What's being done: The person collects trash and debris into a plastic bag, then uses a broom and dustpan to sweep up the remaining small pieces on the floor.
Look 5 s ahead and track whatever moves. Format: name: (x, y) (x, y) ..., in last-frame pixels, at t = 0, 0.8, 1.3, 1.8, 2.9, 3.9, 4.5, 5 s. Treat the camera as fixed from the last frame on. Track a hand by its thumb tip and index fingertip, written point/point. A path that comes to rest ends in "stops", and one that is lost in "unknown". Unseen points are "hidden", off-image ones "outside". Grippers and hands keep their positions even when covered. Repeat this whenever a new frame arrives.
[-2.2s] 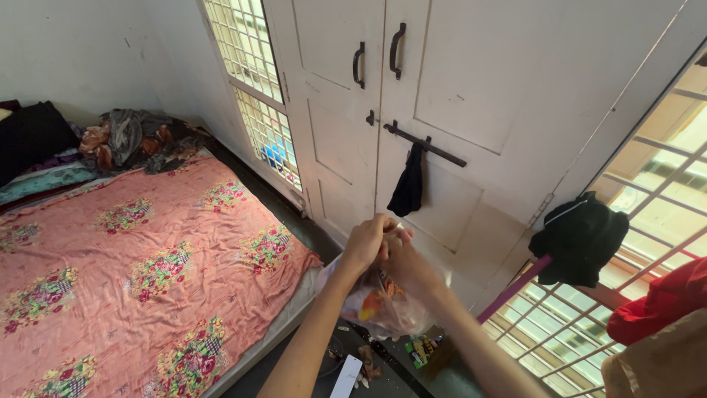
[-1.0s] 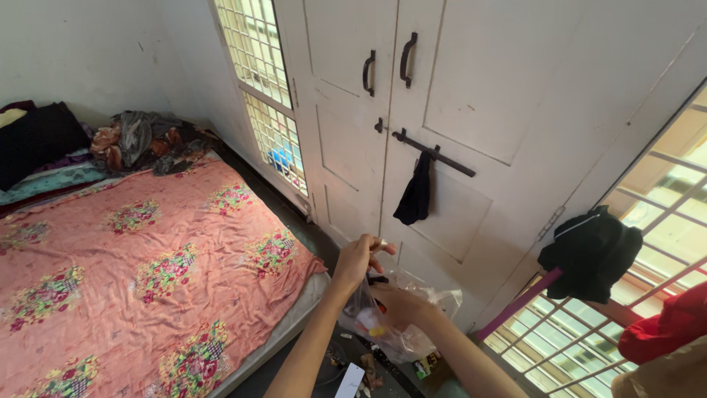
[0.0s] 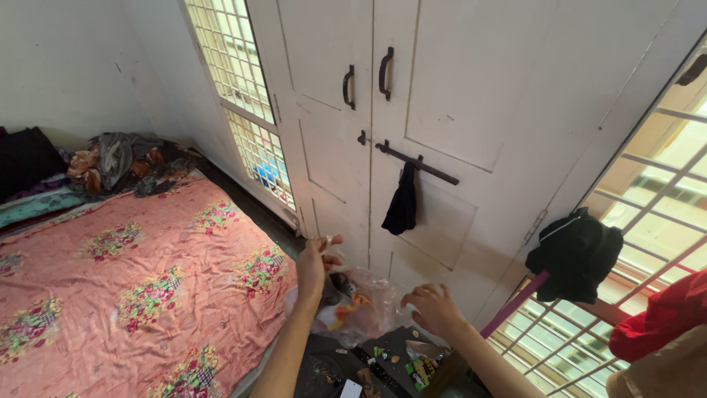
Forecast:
clear plastic bag: (351, 306) (374, 291) (375, 281) (370, 290) (373, 341) (365, 348) (358, 350) (354, 346)
brown paper piece: (422, 349) (422, 349) (422, 349) (422, 349) (422, 349) (422, 349) (392, 347) (379, 335)
dark clump of debris: (337, 287) (352, 281) (368, 294) (363, 306) (372, 358) (360, 354) (352, 356) (348, 351)
left hand: (311, 238)/(336, 239) (324, 235)/(343, 235) (342, 238)/(351, 231) (342, 263)/(342, 258) (353, 344)/(337, 335) (349, 359)/(339, 346) (342, 361)/(333, 347) (338, 362)/(330, 346)
right hand: (415, 314)/(405, 304) (448, 268)/(444, 269) (456, 252)/(448, 230) (453, 267)/(448, 245) (444, 395)/(434, 353) outside/(387, 364) (372, 388)/(365, 356) (378, 390)/(373, 365)

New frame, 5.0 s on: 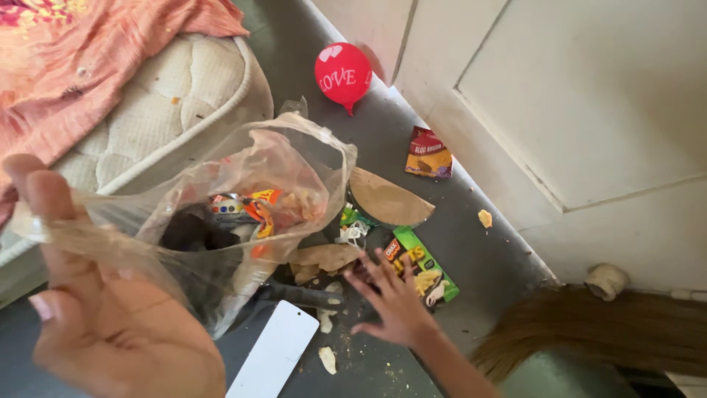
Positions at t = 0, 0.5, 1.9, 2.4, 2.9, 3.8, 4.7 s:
clear plastic bag: (245, 221) (244, 241) (242, 191) (220, 214) (181, 169) hidden (281, 308)
green snack packet: (420, 269) (420, 269) (409, 270) (369, 223) (483, 242) stops
brown paper piece: (389, 199) (402, 192) (332, 233) (354, 240) (381, 249) hidden (243, 367)
crumpled brown paper: (323, 261) (334, 258) (294, 274) (311, 267) (335, 258) hidden hidden
small white plastic wheel: hidden hidden (276, 258) (323, 241) (384, 219) hidden (273, 243)
small green wrapper: (352, 218) (375, 220) hidden hidden hidden hidden hidden
dark clump of debris: (197, 243) (194, 261) (198, 184) hidden hidden hidden hidden
left hand: (57, 305)/(71, 193) (58, 262)/(94, 161) (89, 188)/(102, 109) (31, 179)/(66, 102) outside/(71, 92) unknown
right hand: (352, 322)/(352, 266) (350, 281)/(337, 254) (331, 271)/(325, 246) (306, 314)/(264, 299) (398, 254)/(392, 231) (287, 311)/(282, 232) (377, 247)/(365, 194)

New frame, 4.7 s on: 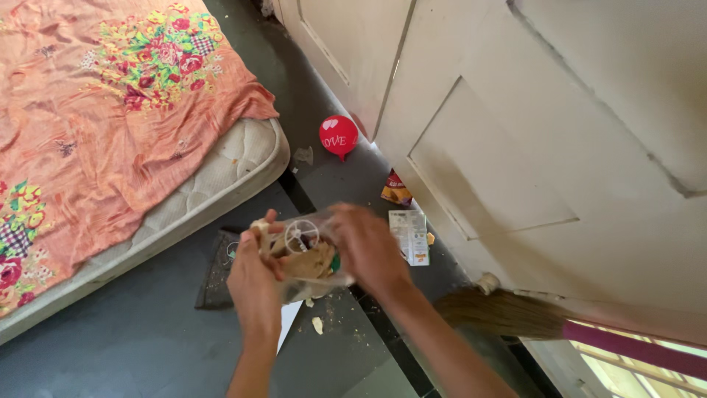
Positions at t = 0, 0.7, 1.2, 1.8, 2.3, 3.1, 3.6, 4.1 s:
clear plastic bag: (307, 256) (308, 196) (300, 201) (286, 197) (295, 207) (290, 202) stops
long white card with pink edge: (287, 321) (287, 321) (287, 321) (287, 321) (316, 242) (314, 246) (312, 226) (331, 245)
green snack packet: (409, 237) (409, 237) (375, 213) (343, 224) (343, 224) (331, 228) (334, 222) (346, 233)
red and orange snack packet: (397, 189) (397, 189) (345, 185) (318, 217) (318, 217) (318, 217) (328, 206) (336, 217)
brown paper piece: (309, 261) (307, 200) (298, 204) (284, 201) (291, 213) (287, 206) stops
crumpled brown paper: (285, 254) (290, 197) (282, 201) (277, 204) (273, 207) (269, 204) stops
small white plastic wheel: (302, 235) (296, 185) (286, 189) (269, 188) (281, 196) (273, 192) stops
small green wrapper: (335, 263) (325, 196) (318, 201) (300, 195) (310, 212) (305, 203) stops
left hand: (245, 236)/(280, 225) (245, 194)/(270, 185) (226, 203)/(241, 191) (220, 200)/(238, 190) (216, 201)/(237, 193) (218, 199)/(237, 193) (218, 196)/(236, 191) (225, 189)/(248, 183)
right hand: (340, 239)/(337, 217) (373, 227)/(388, 192) (345, 217)/(356, 191) (297, 314)/(274, 309) (350, 295)/(336, 275) (344, 275)/(331, 251) (352, 234)/(349, 214) (371, 262)/(353, 232)

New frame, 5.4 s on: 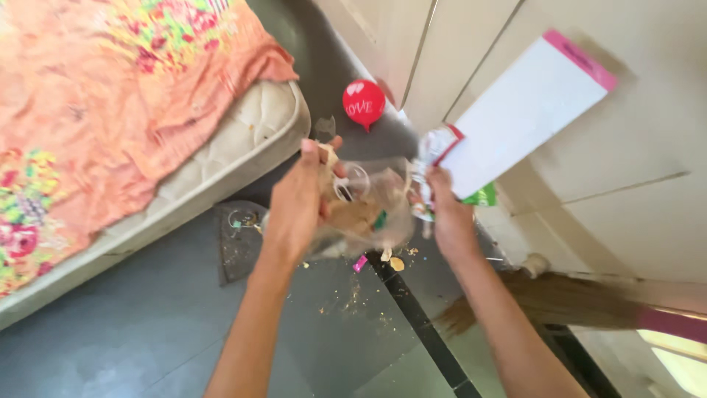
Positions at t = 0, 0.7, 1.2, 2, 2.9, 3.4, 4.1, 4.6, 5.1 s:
long white card with pink edge: (525, 116) (413, 303) (656, 300) hidden hidden hidden hidden hidden hidden
right hand: (433, 172)/(422, 183) (408, 335)/(384, 215) (506, 276)/(497, 238) unknown

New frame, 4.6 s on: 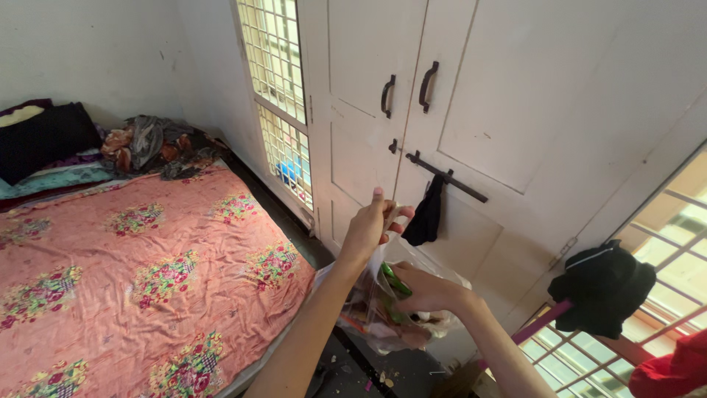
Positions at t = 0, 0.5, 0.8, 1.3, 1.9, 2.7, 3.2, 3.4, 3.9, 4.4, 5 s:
clear plastic bag: (387, 304) (412, 307) (423, 315) (453, 306) (478, 300) (457, 297) (407, 293) (390, 288) (361, 288) (357, 291) (361, 297)
long white card with pink edge: (377, 263) (388, 280) (387, 288) (425, 284) hidden hidden hidden hidden hidden hidden hidden
green snack packet: (395, 281) (408, 302) (415, 312) (450, 295) (472, 289) (450, 289) (401, 285) (385, 282) (358, 278) (356, 282) (357, 288)
left hand: (376, 188)/(403, 214) (420, 194)/(436, 230) (415, 206)/(426, 242) (435, 201)/(452, 231) (450, 201)/(470, 222) (420, 201)/(444, 220) (371, 198)/(398, 216) (355, 194)/(382, 214) (330, 192)/(359, 212) (326, 199)/(354, 216) (315, 219)/(330, 242)
right hand: (396, 308)/(387, 275) (387, 297)/(389, 282) (398, 291)/(397, 286) (438, 267)/(435, 262) (484, 260)/(468, 253) (471, 250)/(471, 247) (421, 247)/(416, 242) (411, 246)/(405, 239) (400, 260)/(375, 241) (413, 285)/(412, 267) (420, 265)/(416, 248)

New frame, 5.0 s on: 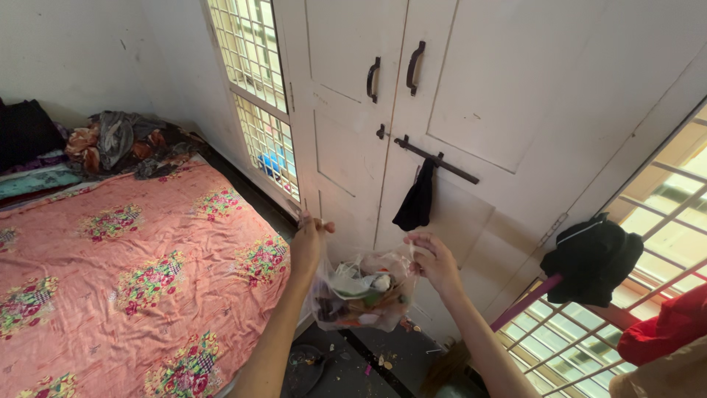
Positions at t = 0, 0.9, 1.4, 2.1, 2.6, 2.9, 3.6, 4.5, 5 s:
clear plastic bag: (360, 292) (383, 314) (382, 309) (379, 310) (359, 288) (352, 291) (378, 295) (508, 372) outside
long white card with pink edge: hidden hidden (361, 283) (352, 280) (340, 272) (327, 275) (345, 285) (472, 359) (474, 379)
green snack packet: (356, 283) (378, 306) (377, 305) (375, 302) (368, 282) (353, 288) (377, 286) (509, 364) outside
left hand: (308, 214)/(325, 236) (345, 200)/(376, 233) (349, 198)/(381, 233) (342, 205)/(373, 225) (320, 207)/(353, 227) (316, 215)/(336, 226) (328, 220)/(354, 239) (448, 287)/(464, 312) (452, 325)/(468, 343)
right hand: (418, 255)/(413, 238) (355, 265)/(359, 237) (374, 275)/(375, 266) (366, 255)/(369, 245) (406, 263)/(414, 237) (411, 255)/(406, 247) (431, 269)/(431, 274) (574, 365)/(556, 352) outside/(543, 396)

